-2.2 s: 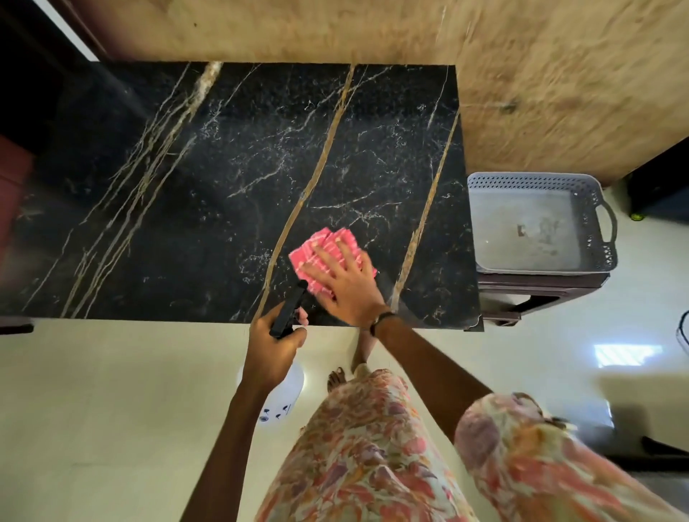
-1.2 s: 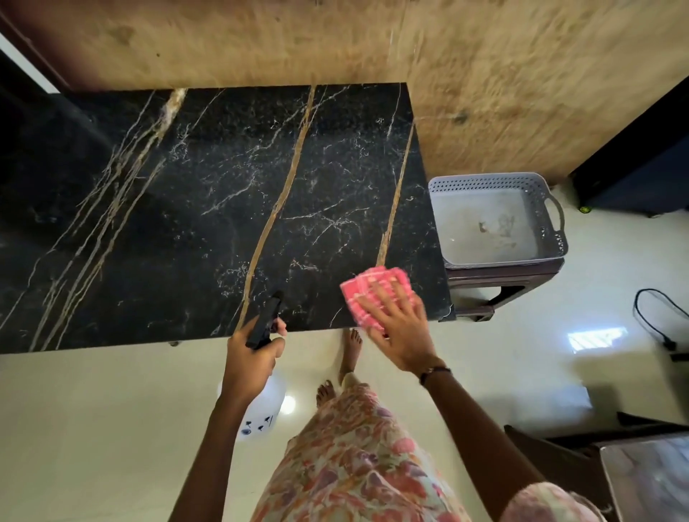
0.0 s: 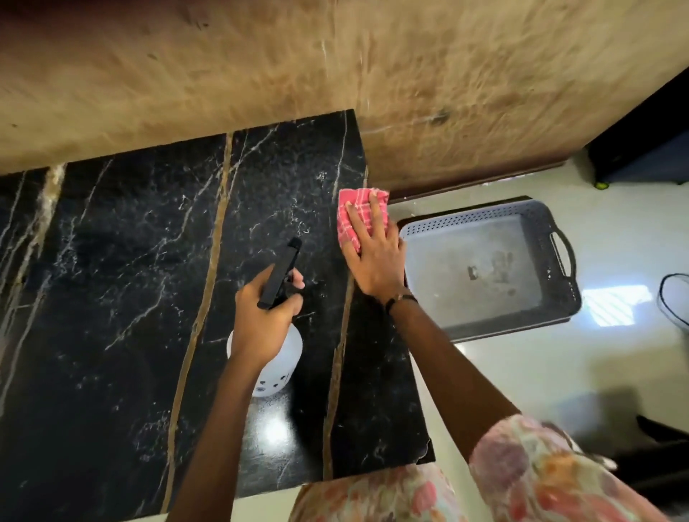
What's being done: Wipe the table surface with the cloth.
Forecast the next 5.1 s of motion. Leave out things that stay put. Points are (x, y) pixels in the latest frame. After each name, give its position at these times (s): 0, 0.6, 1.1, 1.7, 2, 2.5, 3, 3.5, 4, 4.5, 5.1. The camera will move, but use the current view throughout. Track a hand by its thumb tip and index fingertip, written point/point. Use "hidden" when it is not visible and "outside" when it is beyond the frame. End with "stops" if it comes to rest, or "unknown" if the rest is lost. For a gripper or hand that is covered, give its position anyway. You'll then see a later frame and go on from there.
pink checked cloth: (363, 217) (407, 411) (420, 430) (395, 300) (372, 213) (359, 156) (346, 117) (268, 129) (135, 155) (68, 166) outside
white spray bottle with black nozzle: (267, 336) (322, 442) (355, 494) (360, 385) (344, 305) (316, 225) (270, 212) (167, 254) outside outside outside
left hand: (296, 300)/(305, 285) (354, 395)/(366, 392) (390, 447)/(400, 439) (392, 345)/(403, 337) (372, 274)/(382, 266) (343, 199)/(348, 190) (296, 182)/(300, 171) (190, 217)/(192, 203) outside outside outside
right hand: (344, 241)/(352, 208) (396, 442)/(397, 396) (409, 458)/(411, 412) (384, 322)/(388, 283) (362, 231)/(370, 200) (351, 169)/(356, 141) (317, 119)/(321, 101) (236, 137)/(241, 120) (101, 166)/(107, 141) (40, 181)/(50, 156) outside

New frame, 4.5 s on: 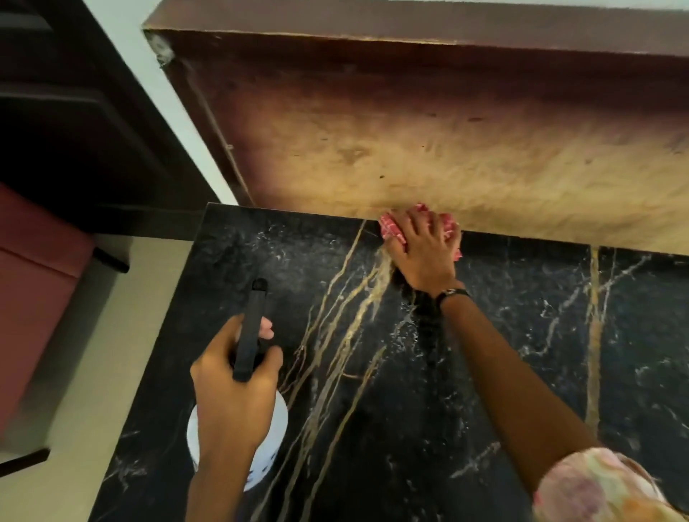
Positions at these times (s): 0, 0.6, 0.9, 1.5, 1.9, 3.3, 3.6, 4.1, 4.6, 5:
pink checked cloth: (421, 230) (241, 211) (296, 220) (198, 231) (166, 331) outside outside outside outside outside
white spray bottle with black nozzle: (239, 411) (105, 463) outside outside outside outside outside outside outside outside
left hand: (274, 343)/(278, 330) (143, 386)/(147, 370) (109, 431)/(115, 409) outside outside outside outside outside outside outside
right hand: (389, 236)/(396, 213) (208, 221)/(206, 195) (267, 235)/(270, 207) (171, 267)/(190, 248) (131, 375)/(154, 352) outside outside outside outside outside

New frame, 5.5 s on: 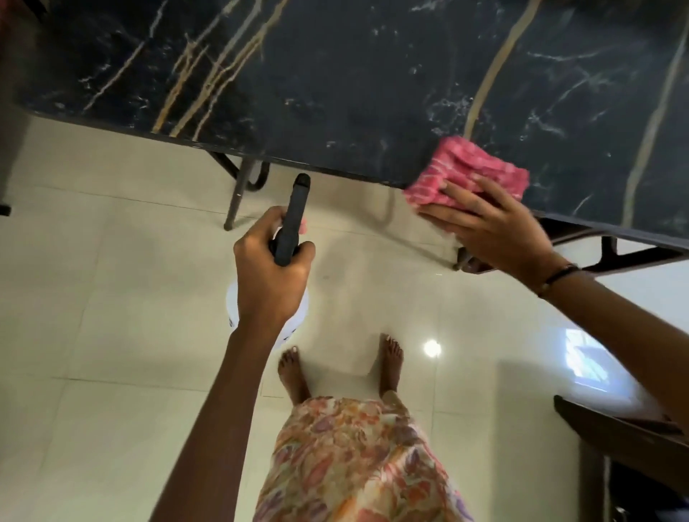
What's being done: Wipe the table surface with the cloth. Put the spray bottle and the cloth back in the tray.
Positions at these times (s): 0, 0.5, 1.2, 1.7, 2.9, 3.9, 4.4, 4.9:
pink checked cloth: (465, 180) (512, 188) (551, 198) (302, 144) (173, 66) stops
white spray bottle with black nozzle: (272, 288) (442, 289) (431, 302) (176, 268) outside outside outside outside
left hand: (304, 247)/(305, 234) (470, 253)/(470, 237) (455, 256)/(453, 237) (197, 212)/(198, 190) outside outside outside outside
right hand: (453, 221)/(420, 208) (515, 235)/(481, 226) (549, 237)/(524, 225) (297, 182)/(270, 165) (7, 77)/outside outside outside outside

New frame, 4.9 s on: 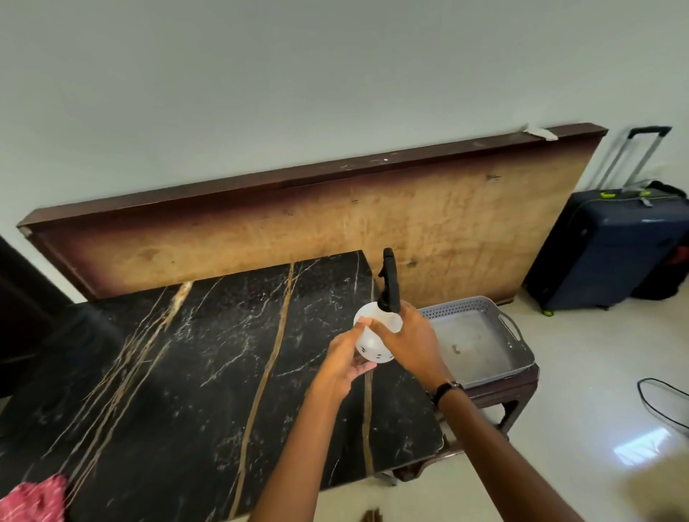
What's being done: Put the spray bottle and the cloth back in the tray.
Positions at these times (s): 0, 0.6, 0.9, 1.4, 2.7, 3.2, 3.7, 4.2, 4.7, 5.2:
pink checked cloth: (32, 504) (32, 504) (32, 504) (32, 504) (32, 504) outside (98, 437) (338, 332) (498, 322) (475, 344)
white spray bottle with black nozzle: (380, 325) (444, 318) (434, 340) stops
left hand: (367, 322)/(371, 330) (419, 310)/(419, 317) (420, 323)/(419, 330) (421, 322)/(417, 328) outside outside (86, 430)/(86, 424) (330, 333)/(321, 329) (461, 315)/(454, 308) (461, 331)/(449, 317)
right hand: (366, 319)/(380, 305) (437, 319)/(444, 313) (429, 343)/(432, 335) (445, 345)/(450, 326) (56, 500)/(64, 480) (27, 520)/(52, 503) (107, 420)/(116, 422) (341, 331)/(342, 321) (493, 316)/(499, 310) (481, 340)/(482, 333)

